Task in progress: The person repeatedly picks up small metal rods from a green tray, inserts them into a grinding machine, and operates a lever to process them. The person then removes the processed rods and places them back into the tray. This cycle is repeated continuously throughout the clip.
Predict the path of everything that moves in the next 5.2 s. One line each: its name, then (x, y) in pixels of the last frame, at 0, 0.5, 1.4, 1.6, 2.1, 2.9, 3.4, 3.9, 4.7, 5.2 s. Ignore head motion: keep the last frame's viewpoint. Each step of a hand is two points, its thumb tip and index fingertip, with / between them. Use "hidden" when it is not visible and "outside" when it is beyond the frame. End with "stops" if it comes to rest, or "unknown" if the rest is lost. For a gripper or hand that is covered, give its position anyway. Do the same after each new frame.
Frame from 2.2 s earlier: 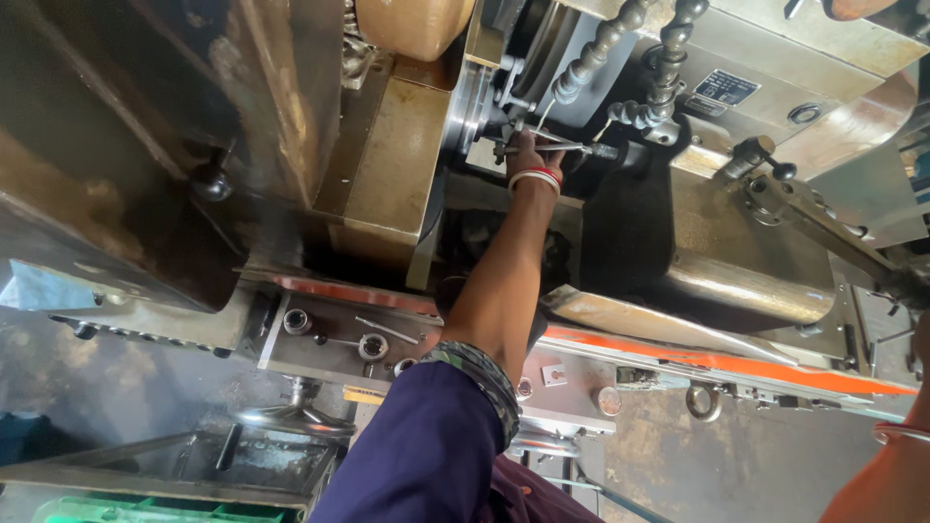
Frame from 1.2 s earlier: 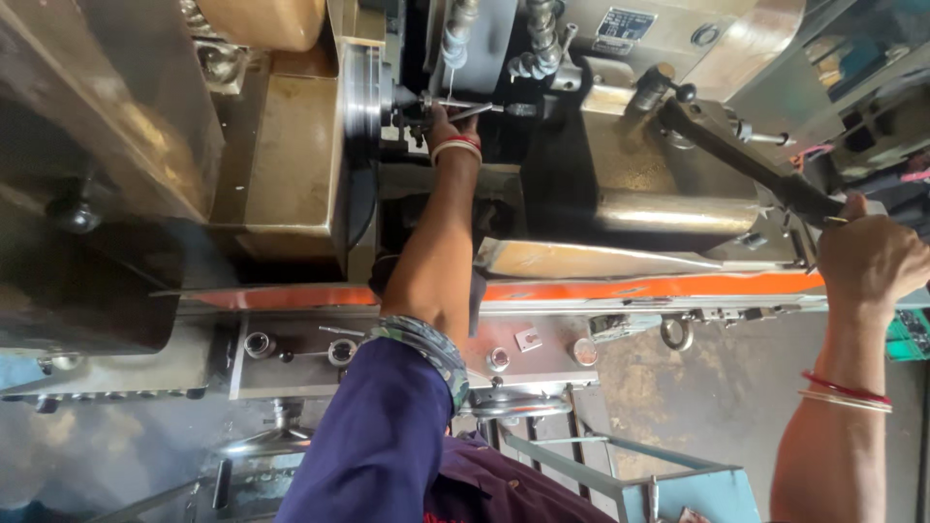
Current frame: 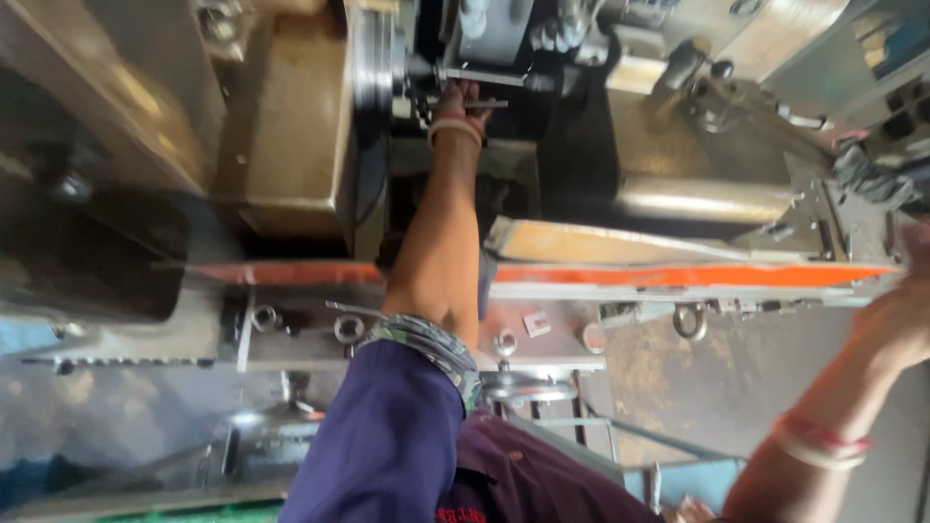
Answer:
steel rod: (477, 105) (420, 199) (298, 402) (276, 407) (295, 457) (284, 491) (292, 475) (267, 450) (278, 463) (285, 471)
flat metal snap gauge: (536, 324) (536, 324) (526, 345) (513, 350) (308, 469) (281, 506) (286, 488) (311, 494) (295, 509) (291, 518)
small metal drive clamp: (430, 105) (382, 184) (278, 354) (253, 375) (281, 407) (272, 443) (276, 421) (234, 408) (263, 425) (283, 437)
left hand: (452, 61)/(459, 53) (510, 115)/(508, 125) (284, 364)/(306, 350) (258, 380)/(284, 370) (275, 423)/(300, 409) (266, 458)/(310, 437) (272, 437)/(305, 416) (255, 415)/(271, 424) (266, 435)/(288, 433) (272, 449)/(303, 444)
right hand: (900, 273)/(903, 263) (506, 340)/(517, 338) (509, 349)/(519, 330) (517, 357)/(519, 345) (345, 456)/(326, 450) (314, 484)/(289, 482) (302, 478)/(283, 470) (301, 483)/(318, 469) (292, 498)/(290, 485) (298, 516)/(287, 495)

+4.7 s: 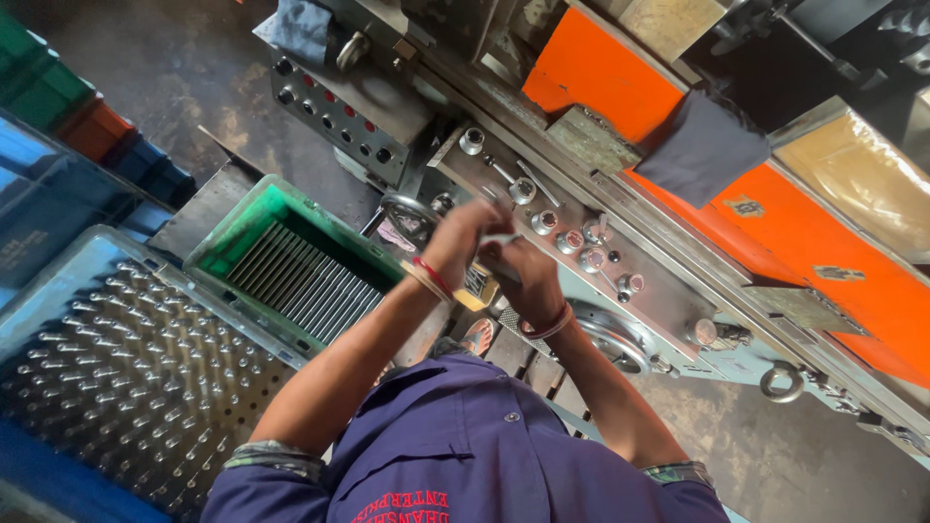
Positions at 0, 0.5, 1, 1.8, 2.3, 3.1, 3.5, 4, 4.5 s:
steel rod: (475, 236) (483, 242) (473, 242) (460, 242) (486, 266) (450, 245) (394, 214) hidden hidden
flat metal snap gauge: (494, 261) (487, 266) (559, 309) (677, 293) (677, 293) (677, 293) (677, 293) hidden hidden
small metal drive clamp: (486, 201) (500, 215) (398, 170) (461, 239) (487, 264) (450, 242) (401, 208) hidden hidden
left hand: (489, 206)/(503, 216) (489, 218)/(507, 232) (399, 183)/(411, 194) (480, 249)/(476, 255) (502, 273)/(496, 282) (470, 244)/(446, 243) (415, 210)/(393, 208) (392, 183)/(389, 173) (391, 178)/(399, 191)
right hand: (482, 260)/(489, 250) (479, 275)/(480, 256) (553, 307)/(563, 285) (583, 351)/(582, 359) (570, 337)/(578, 344) (524, 327)/(534, 305) (481, 200)/(487, 167) (388, 185)/(354, 169) (427, 194)/(414, 197)

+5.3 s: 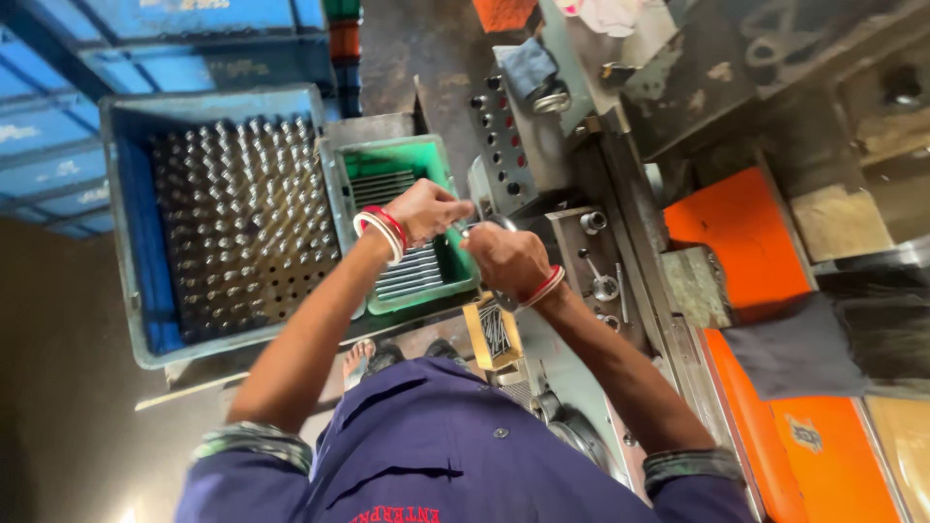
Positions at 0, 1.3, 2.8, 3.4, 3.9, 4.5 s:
steel rod: hidden (425, 273) (540, 242) (530, 226) (445, 237) (426, 299)
small metal drive clamp: (465, 228) hidden (568, 227) (537, 227) (453, 198) (444, 272)
left hand: (469, 200)/(459, 221) (301, 271)/(298, 282) (575, 236)/(555, 251) (566, 228)/(551, 249) (458, 174)/(459, 185) (455, 262)/(458, 263)
right hand: (468, 240)/(479, 242) (421, 277)/(419, 272) (586, 296)/(584, 292) (551, 280)/(557, 308) (548, 329)/(545, 353) (526, 420)/(512, 438)

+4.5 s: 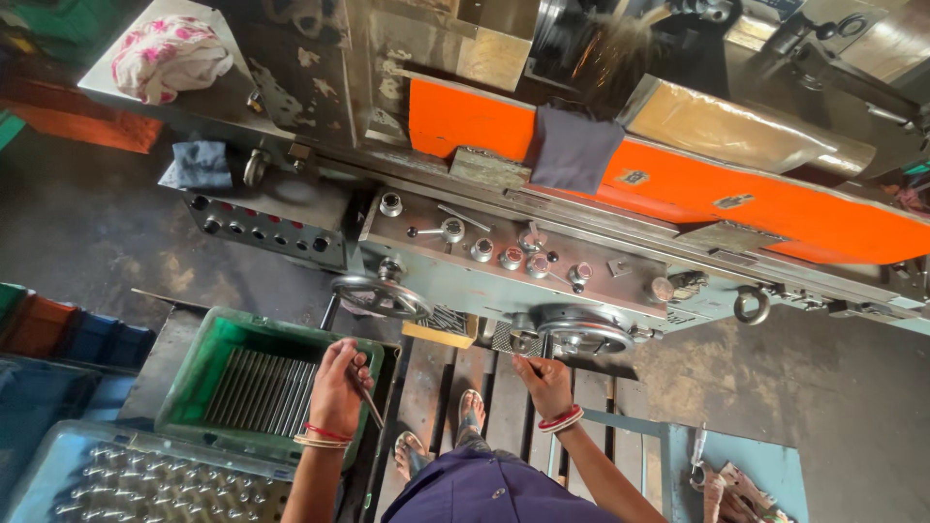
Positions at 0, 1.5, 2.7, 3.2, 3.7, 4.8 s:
long metal machine lever: (857, 87) (881, 93) (866, 114) (869, 121) (873, 122) (861, 122)
steel rod: (365, 395) (586, 93) (614, 109) (615, 103) (615, 107) (620, 96)
left hand: (347, 348)/(350, 345) (603, 15)/(598, 10) (628, 11)/(628, 26) (614, 2)/(620, 17) (617, 4)/(618, 32) (589, 10)/(594, 21)
right hand: (517, 361)/(525, 381) outside outside outside outside outside

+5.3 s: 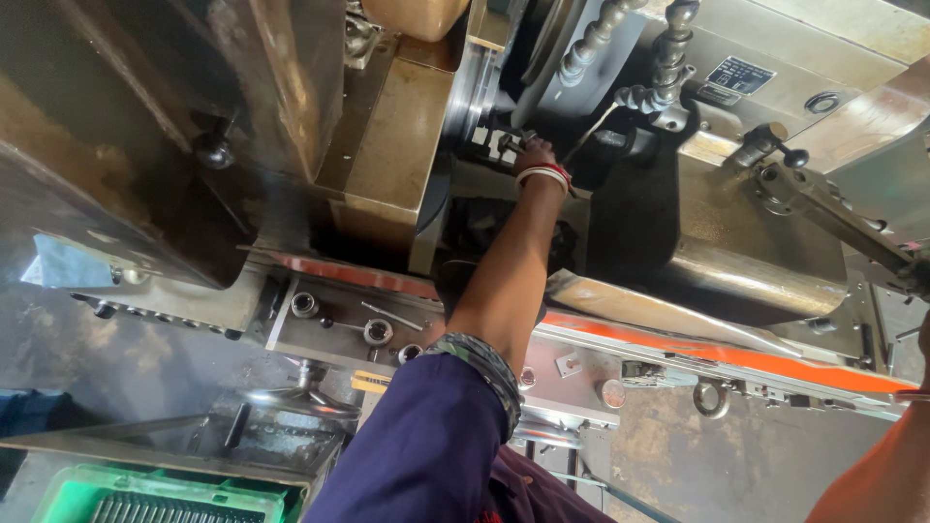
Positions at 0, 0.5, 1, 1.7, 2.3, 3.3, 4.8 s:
steel rod: (560, 131) (552, 133) (554, 131) (356, 244) (133, 371) (62, 511) hidden
steel rod: (568, 187) (567, 126) (569, 124) (548, 132) (516, 144) hidden hidden
small metal drive clamp: (517, 123) (505, 134) (505, 133) (347, 235) (169, 350) (114, 464) hidden
left hand: (526, 124)/(549, 133) (529, 97)/(532, 92) (524, 94)/(529, 90) (591, 124)/(599, 94) (158, 342)/(163, 339) (101, 451)/(125, 467) outside

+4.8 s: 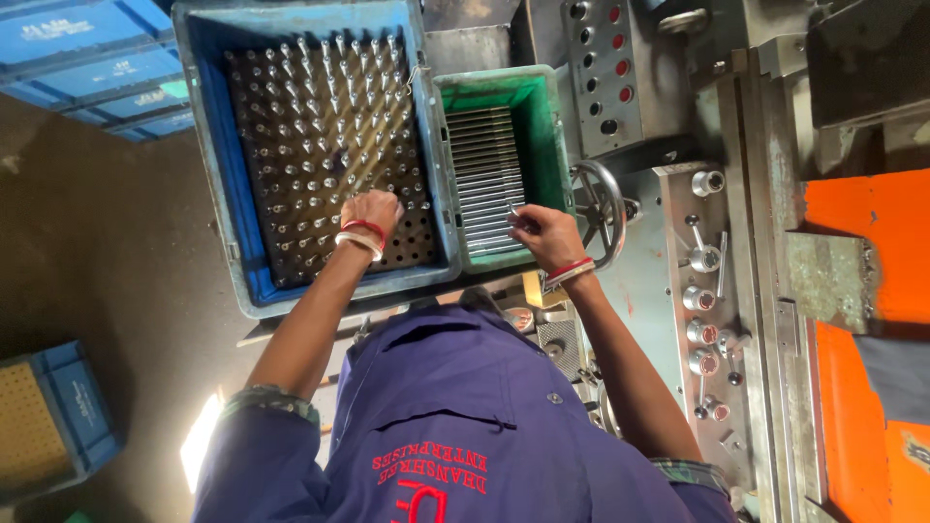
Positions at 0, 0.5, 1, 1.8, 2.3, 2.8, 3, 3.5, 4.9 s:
steel rod: (514, 214) (479, 191) (536, 203) (541, 181) (482, 252) (548, 221) (569, 212) (483, 250) (486, 256)
small metal drive clamp: hidden (447, 172) (514, 164) (546, 180) (552, 233) (554, 240) (577, 223) hidden (520, 221)
left hand: (405, 200)/(388, 208) (449, 159)/(441, 176) (512, 151)/(523, 162) (577, 184)/(568, 176) (573, 205)/(555, 228) (593, 233)/(569, 253) (602, 221)/(589, 237) (518, 201)/(521, 204) (526, 229)/(530, 225)
right hand: (509, 232)/(513, 218) (494, 218)/(502, 201) (559, 231)/(573, 242) (561, 258)/(560, 267) (574, 266)/(580, 250) (541, 297)/(569, 327) (572, 276)/(585, 307) (572, 316)/(560, 351) (601, 350)/(581, 377)

